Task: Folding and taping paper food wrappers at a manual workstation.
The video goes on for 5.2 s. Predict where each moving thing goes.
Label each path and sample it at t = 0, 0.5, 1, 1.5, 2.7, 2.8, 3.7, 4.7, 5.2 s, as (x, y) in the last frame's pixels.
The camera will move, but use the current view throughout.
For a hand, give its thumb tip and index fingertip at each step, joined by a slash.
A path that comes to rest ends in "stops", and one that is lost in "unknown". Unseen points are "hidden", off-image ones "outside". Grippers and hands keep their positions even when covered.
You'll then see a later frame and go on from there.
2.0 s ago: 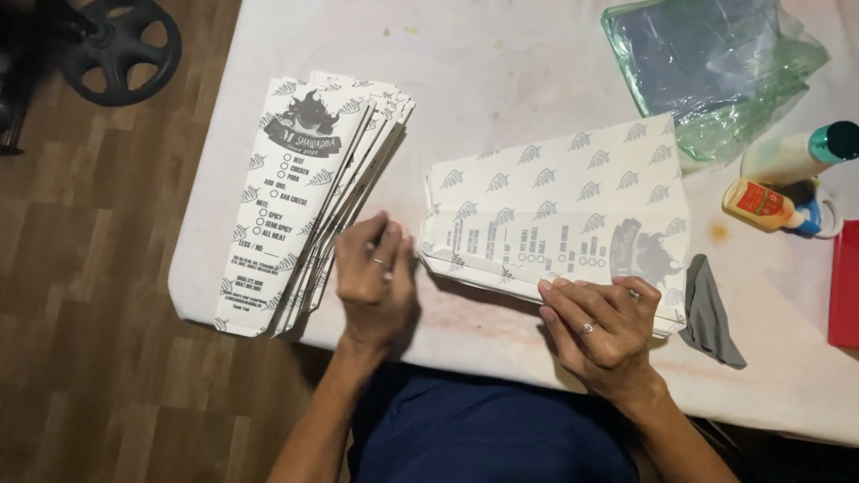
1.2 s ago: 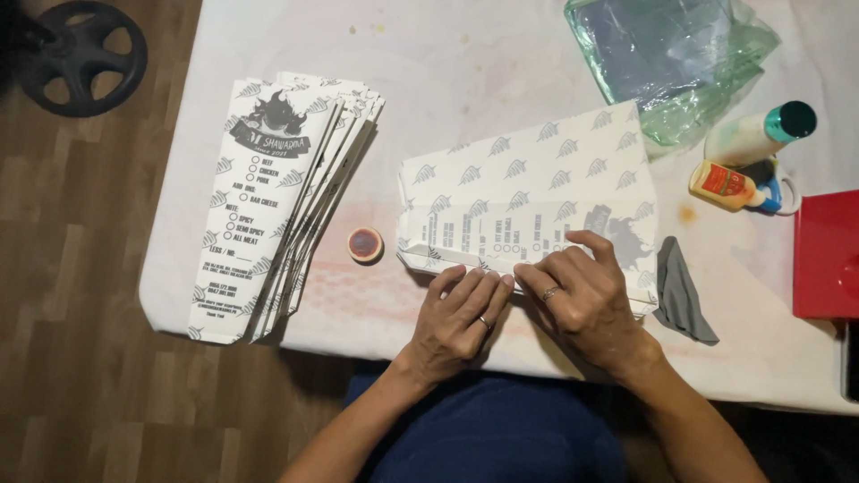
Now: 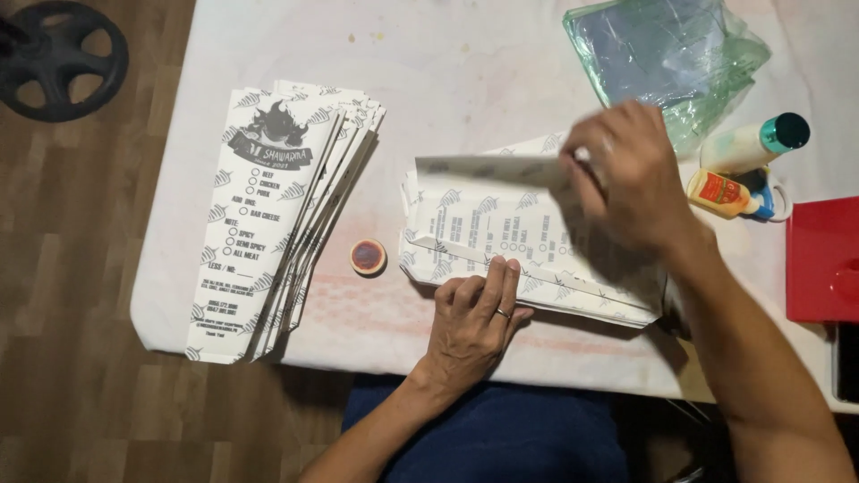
printed white paper wrapper: (533, 225) (534, 242) (539, 247) (544, 248) (543, 249) (542, 249) (540, 251) (537, 246) (521, 241)
left hand: (533, 307)/(513, 265) (530, 301)/(514, 267) (476, 254)/(480, 251) (478, 253)/(483, 252) (495, 266)/(498, 261) (495, 262)/(497, 261) (503, 262)/(514, 254) (547, 324)/(530, 289) (528, 299)/(542, 270)
right hand: (568, 157)/(573, 151) (531, 266)/(535, 268) (536, 271)/(538, 275) (599, 287)/(598, 288) (602, 282)/(604, 281) (607, 280)/(610, 281) (613, 299)/(609, 289) (356, 281)/(347, 268) (490, 220)/(473, 212)

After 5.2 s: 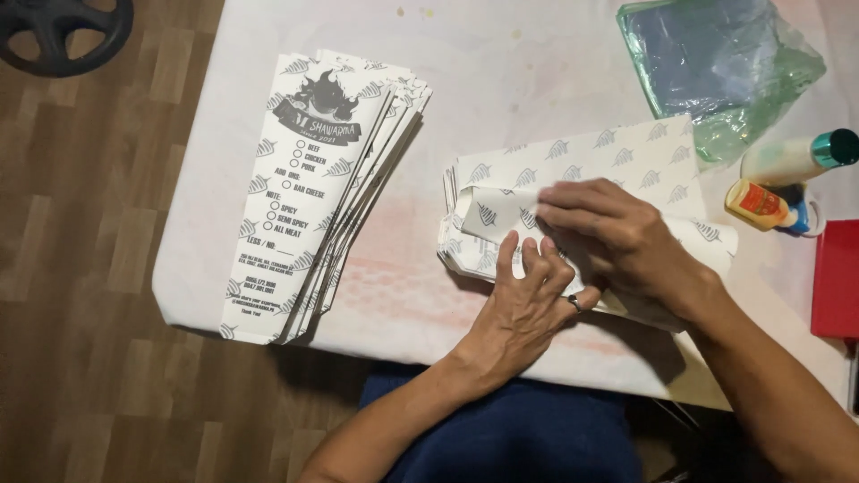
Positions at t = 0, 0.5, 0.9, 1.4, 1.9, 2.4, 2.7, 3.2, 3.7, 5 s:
printed white paper wrapper: (580, 248) (581, 251) (583, 248) (590, 258) (607, 248) (603, 258) (599, 261) (506, 155) (309, 200) (309, 213)
printed white paper wrapper: hidden hidden hidden hidden hidden hidden hidden (632, 248) (632, 248) (625, 232)
left hand: (575, 307)/(592, 279) (539, 297)/(609, 272) (572, 303)/(597, 278) (583, 316)/(620, 278) (575, 310)/(604, 284) (562, 302)/(625, 278) (585, 276)/(588, 272) (466, 168)/(447, 137) (357, 259)/(278, 189) (568, 296)/(571, 283)
right hand: (557, 226)/(539, 216) (591, 242)/(579, 213) (562, 217)/(547, 212) (707, 246)/(706, 232) (471, 211)/(465, 208) (729, 268)/(736, 249) (732, 265)/(736, 250) (753, 270)/(749, 253) (703, 282)/(706, 270) (614, 305)/(615, 298)

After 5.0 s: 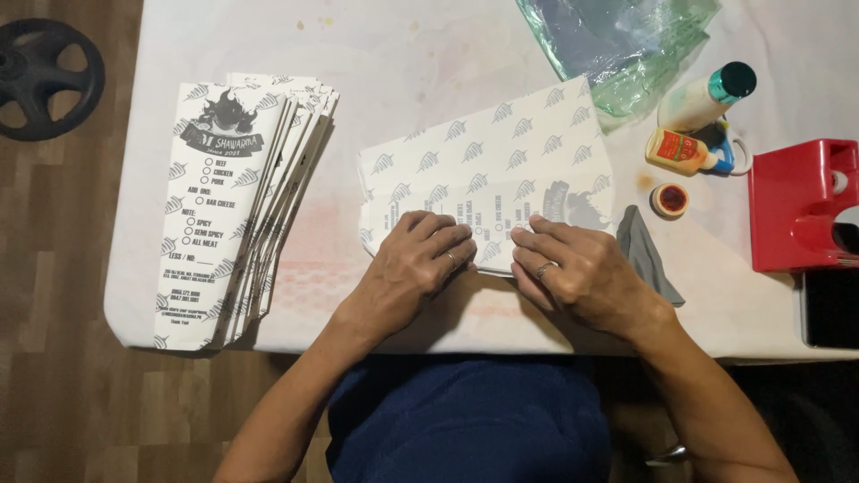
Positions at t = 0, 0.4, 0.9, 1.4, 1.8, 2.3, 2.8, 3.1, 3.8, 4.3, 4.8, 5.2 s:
left hand: (472, 260)/(474, 247) (473, 260)/(474, 246) (474, 258)/(472, 248) (472, 254)/(470, 247) (469, 239)/(463, 242) (466, 252)/(467, 246) (404, 238)/(404, 241) (396, 246)/(399, 245) (385, 238)/(377, 243) (386, 230)/(372, 243) (380, 229)/(353, 225) (416, 261)/(423, 242)
right hand: (510, 261)/(512, 254) (511, 268)/(513, 252) (519, 255)/(515, 252) (518, 252)/(517, 249) (514, 253)/(517, 249) (482, 259)/(483, 254) (491, 254)/(489, 255) (462, 259)/(462, 260) (463, 253)/(468, 254) (469, 248)/(468, 238) (471, 248)/(469, 239) (491, 251)/(498, 245)

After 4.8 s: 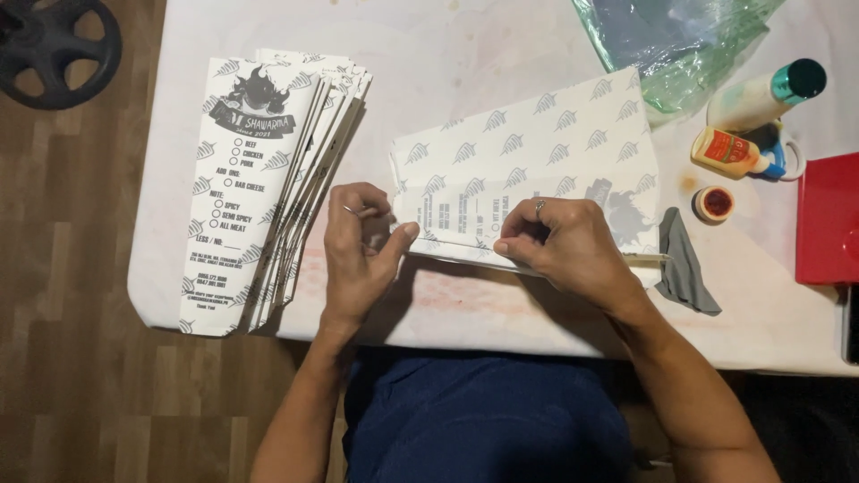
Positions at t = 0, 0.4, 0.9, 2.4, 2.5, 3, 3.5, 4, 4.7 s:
small round cap with red inside: (714, 204) (714, 204) (714, 204) hidden hidden (661, 272) (657, 272) (537, 248) (537, 248)
left hand: (414, 221)/(387, 215) (450, 256)/(459, 237) (483, 305)/(498, 248) (450, 271)/(534, 247) (447, 271)/(534, 248) (445, 277)/(533, 247) (478, 296)/(528, 245) (489, 307)/(473, 233) (518, 305)/(497, 221)
right hand: (506, 245)/(505, 236) (528, 249)/(536, 243) (546, 253)/(546, 240) (702, 193)/(717, 199) (643, 226)/(673, 209) (645, 294)/(657, 274) (642, 291)/(654, 270) (521, 261)/(538, 217) (520, 268)/(532, 223)

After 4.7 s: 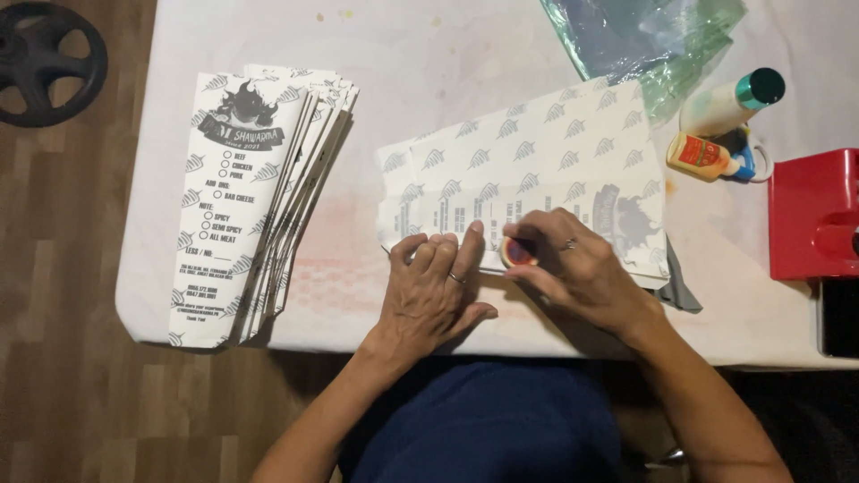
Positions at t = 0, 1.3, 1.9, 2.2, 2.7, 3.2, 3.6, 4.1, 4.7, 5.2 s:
small round cap with red inside: (519, 251) hidden (337, 238) stops
printed white paper wrapper: (526, 188) (534, 189) (539, 189) (538, 185) (534, 192) (529, 197) (532, 216) stops
left hand: (504, 308)/(481, 226) (520, 260)/(513, 242) (387, 258)/(381, 236) (500, 290)/(500, 266) (522, 281)/(502, 230) (523, 280)/(500, 232) (523, 277)/(498, 231) (503, 256)/(494, 236) (459, 219)/(463, 219) (459, 219)/(462, 220)
right hand: (504, 271)/(514, 226) (536, 265)/(539, 260) (540, 255)/(539, 253) (535, 250)/(538, 253) (540, 160)/(548, 158) (536, 101)/(544, 98) (519, 238)/(518, 242) (520, 231)/(519, 234) (520, 233)/(517, 233) (585, 242)/(585, 245)

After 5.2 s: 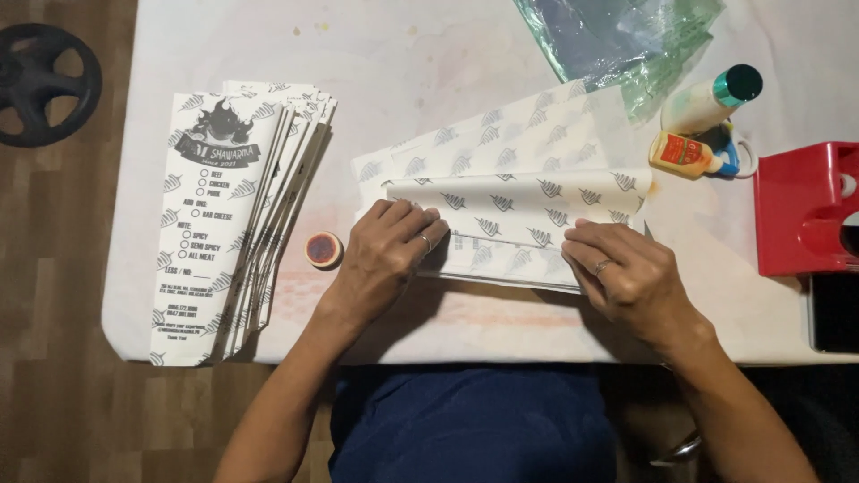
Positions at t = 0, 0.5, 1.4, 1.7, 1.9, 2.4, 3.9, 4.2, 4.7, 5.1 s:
small round cap with red inside: (323, 250) (323, 250) (323, 250) (323, 250) (323, 250) (323, 250) (661, 166) (664, 150) (407, 185) (488, 172)
printed white paper wrapper: (510, 225) (509, 229) (507, 228) (507, 229) (511, 228) (516, 227) (511, 230) (512, 230) (478, 221) (479, 223)
left hand: (440, 229)/(443, 230) (445, 233)/(452, 230) (464, 251)/(467, 246) (470, 241)/(475, 246) (482, 250)/(497, 236) (517, 304)/(515, 280) (485, 279)/(515, 233) (473, 280)/(506, 235) (474, 269)/(486, 235) (440, 236)/(444, 222)
right hand: (567, 247)/(567, 250) (567, 248)/(569, 253) (570, 250)/(570, 250) (597, 260)/(594, 252) (599, 259)/(593, 252) (360, 257)/(368, 244) (654, 176)/(646, 153) (647, 164)/(655, 135) (399, 197)/(380, 184) (480, 182)/(467, 165)

